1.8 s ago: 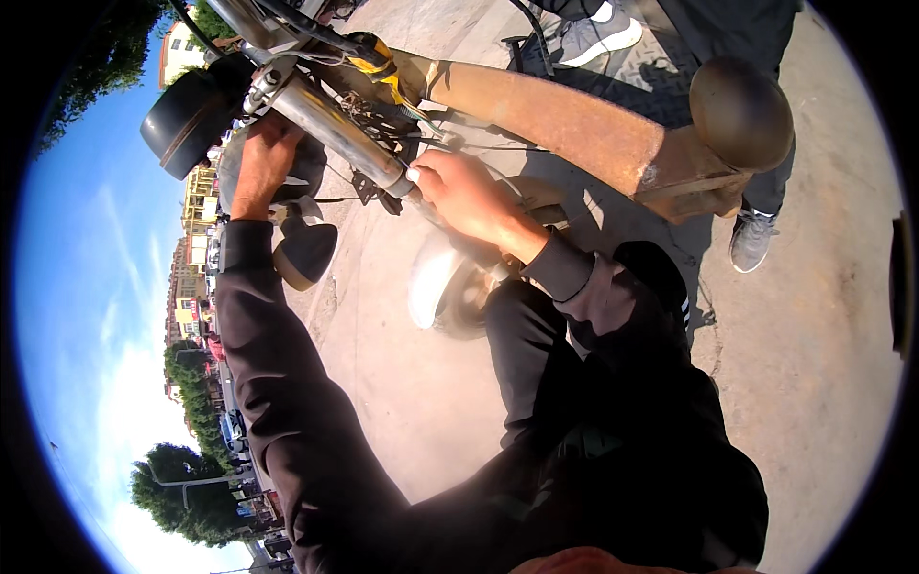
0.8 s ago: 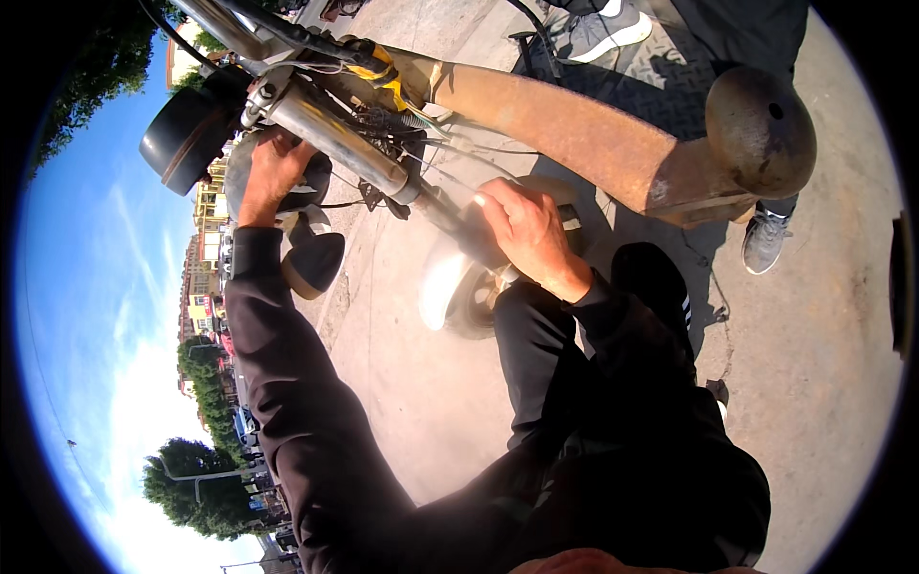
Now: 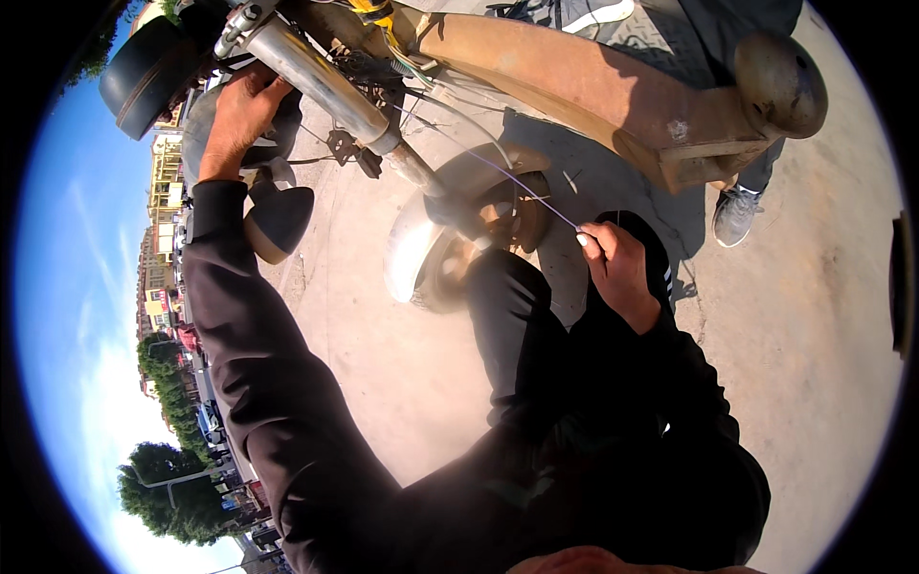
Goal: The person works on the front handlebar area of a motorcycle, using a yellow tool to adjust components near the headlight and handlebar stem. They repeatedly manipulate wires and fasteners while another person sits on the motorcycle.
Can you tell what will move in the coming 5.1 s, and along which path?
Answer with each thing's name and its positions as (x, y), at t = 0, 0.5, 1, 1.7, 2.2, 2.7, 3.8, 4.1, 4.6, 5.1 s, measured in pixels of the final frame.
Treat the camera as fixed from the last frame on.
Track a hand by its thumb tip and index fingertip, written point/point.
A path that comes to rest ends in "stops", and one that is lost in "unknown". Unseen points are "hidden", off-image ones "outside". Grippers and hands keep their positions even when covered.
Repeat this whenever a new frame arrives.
thin purple wire: (500, 172) (530, 178) (501, 215) (484, 239) (457, 135) (416, 121) (449, 120) (438, 127) (430, 105) (500, 146)
left hand: (287, 78)/(278, 73) (270, 70)/(266, 68) (275, 68)/(274, 60) (299, 70)/(294, 63) (302, 65)/(298, 53) (299, 66)/(294, 61) (255, 117)/(253, 101) (418, 158)/(424, 136) (420, 101)/(436, 82) (406, 100)/(417, 84)
right hand: (583, 237)/(585, 230) (624, 257)/(626, 247) (591, 279)/(591, 273) (524, 308)/(519, 286) (467, 149)/(471, 133) (417, 127)/(415, 122) (455, 115)/(446, 125) (452, 94)/(452, 115) (418, 102)/(427, 126) (510, 146)/(489, 138)

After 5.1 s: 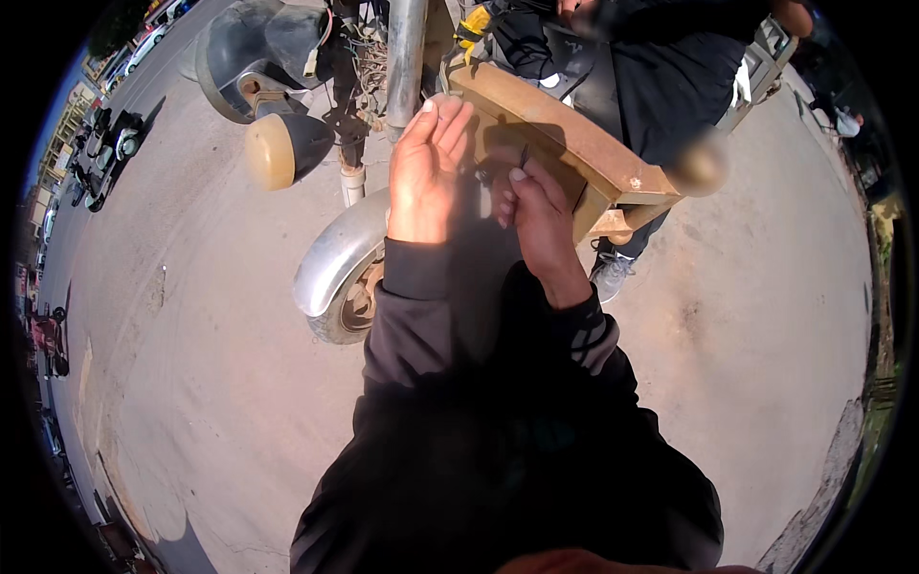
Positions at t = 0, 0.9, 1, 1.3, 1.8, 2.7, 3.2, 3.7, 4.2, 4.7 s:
thin purple wire: (503, 165) (443, 182) (436, 186) (462, 241) (395, 245) (429, 207) (459, 198) (500, 98) (505, 66) (477, 100)
left hand: (429, 105)/(438, 97) (444, 218)/(455, 206) (440, 220)/(453, 209) (450, 263)/(465, 261) (393, 245)/(412, 240) (422, 221)/(418, 210) (442, 191)/(450, 185) (360, 88)/(358, 95) (383, 21)/(364, 41) (396, 34)/(380, 41)
right hand: (516, 166)/(492, 158) (441, 177)/(430, 198) (437, 181)/(426, 202) (486, 155)/(467, 172) (506, 296)/(506, 290) (438, 214)/(437, 214) (468, 206)/(466, 205) (506, 105)/(498, 103) (506, 81)/(494, 75) (477, 108)/(471, 102)

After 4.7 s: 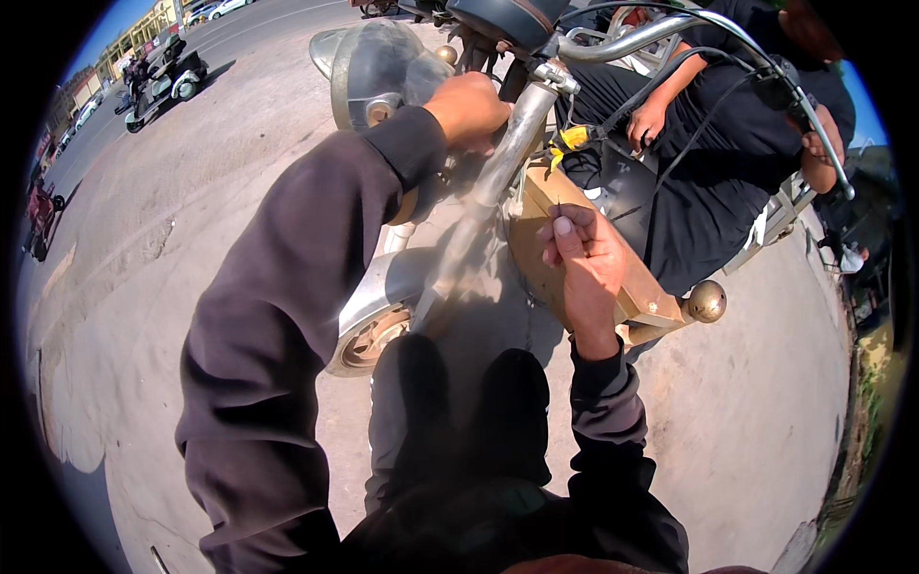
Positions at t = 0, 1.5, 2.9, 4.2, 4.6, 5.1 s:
thin purple wire: (559, 212) (479, 101) (478, 92) stops
left hand: (500, 122)/(483, 121) (467, 90)/(467, 98) (468, 82)/(465, 94) (468, 88)/(470, 79) (476, 77)/(461, 93) (473, 72)/(469, 94)
right hand: (558, 219)/(551, 211) (493, 109)/(495, 107) (486, 101)/(494, 94) (487, 94)/(492, 90) stops

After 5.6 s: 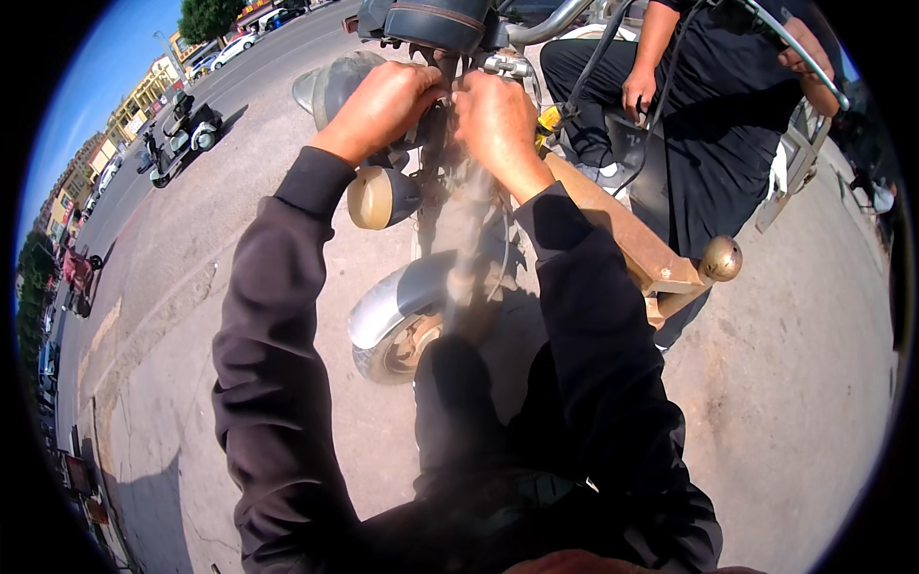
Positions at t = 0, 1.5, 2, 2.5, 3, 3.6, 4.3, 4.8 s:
left hand: (439, 90)/(442, 83) outside/(317, 42) outside outside outside outside outside outside
right hand: (460, 96)/(464, 95) (546, 161)/(552, 150) outside unknown

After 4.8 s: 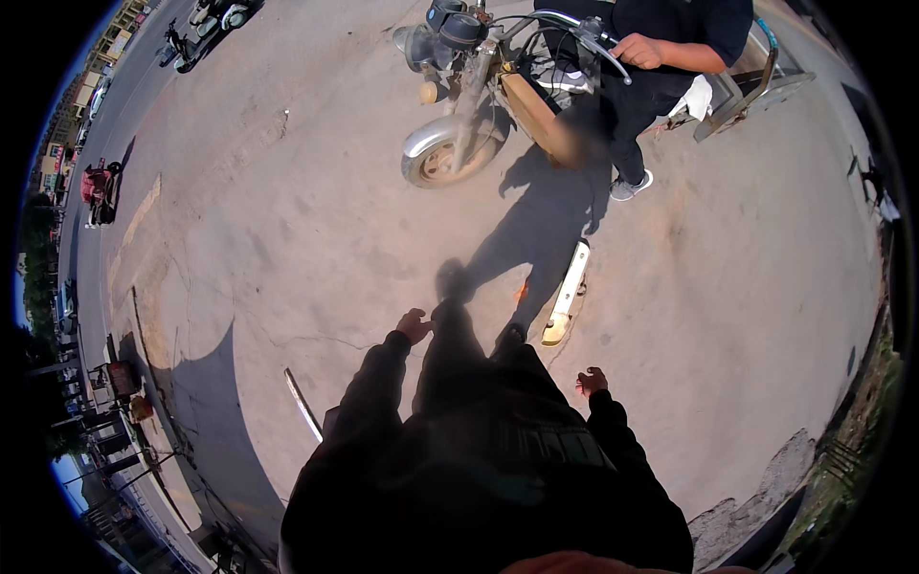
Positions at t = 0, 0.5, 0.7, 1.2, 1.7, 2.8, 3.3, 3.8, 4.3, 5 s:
left hand: (427, 318)/(420, 312) (422, 262)/(419, 263) (430, 211)/(429, 209) (461, 72)/(459, 65) (473, 56)/(474, 55) (480, 50)/(480, 48) stops
right hand: (578, 370)/(586, 367) (588, 280)/(622, 272) (566, 228)/(578, 225) (482, 85)/(489, 77) (485, 68)/(485, 64) (485, 59)/(489, 58) stops

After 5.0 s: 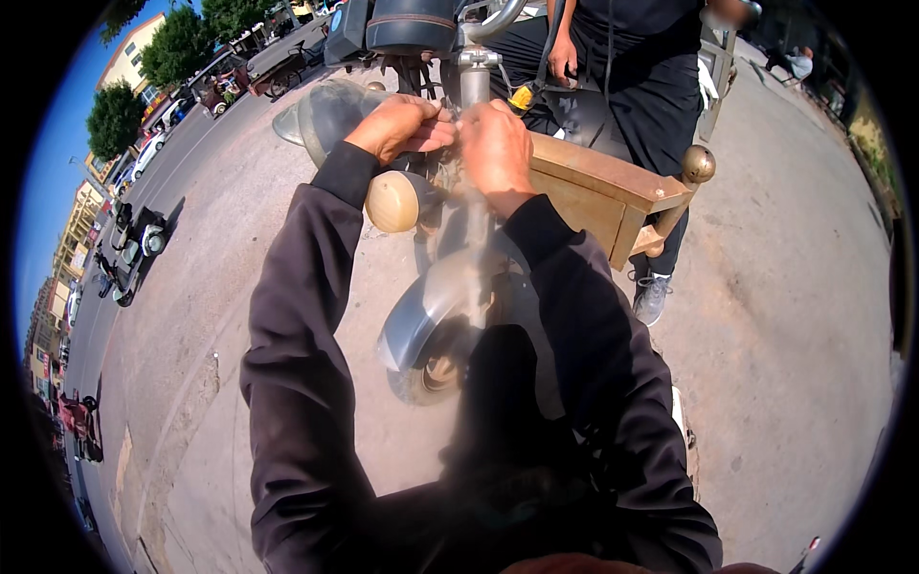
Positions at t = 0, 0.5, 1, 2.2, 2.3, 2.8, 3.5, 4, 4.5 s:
thin purple wire: (457, 122) (456, 115) (480, 111) (460, 110) (461, 109) (431, 89) (427, 103) stops
left hand: (437, 100)/(447, 114) (449, 109)/(446, 116) (448, 102)/(451, 108) (451, 104)/(449, 116) (451, 103)/(449, 116) (419, 89)/(421, 100) (422, 95)/(424, 103) (416, 102)/(415, 97) (417, 93)/(416, 95)
right hand: (465, 122)/(468, 121) (472, 119)/(473, 118) (505, 108)/(501, 105) (475, 118)/(463, 113) (476, 116)/(463, 112) (446, 110)/(450, 90) (438, 102)/(436, 102) stops

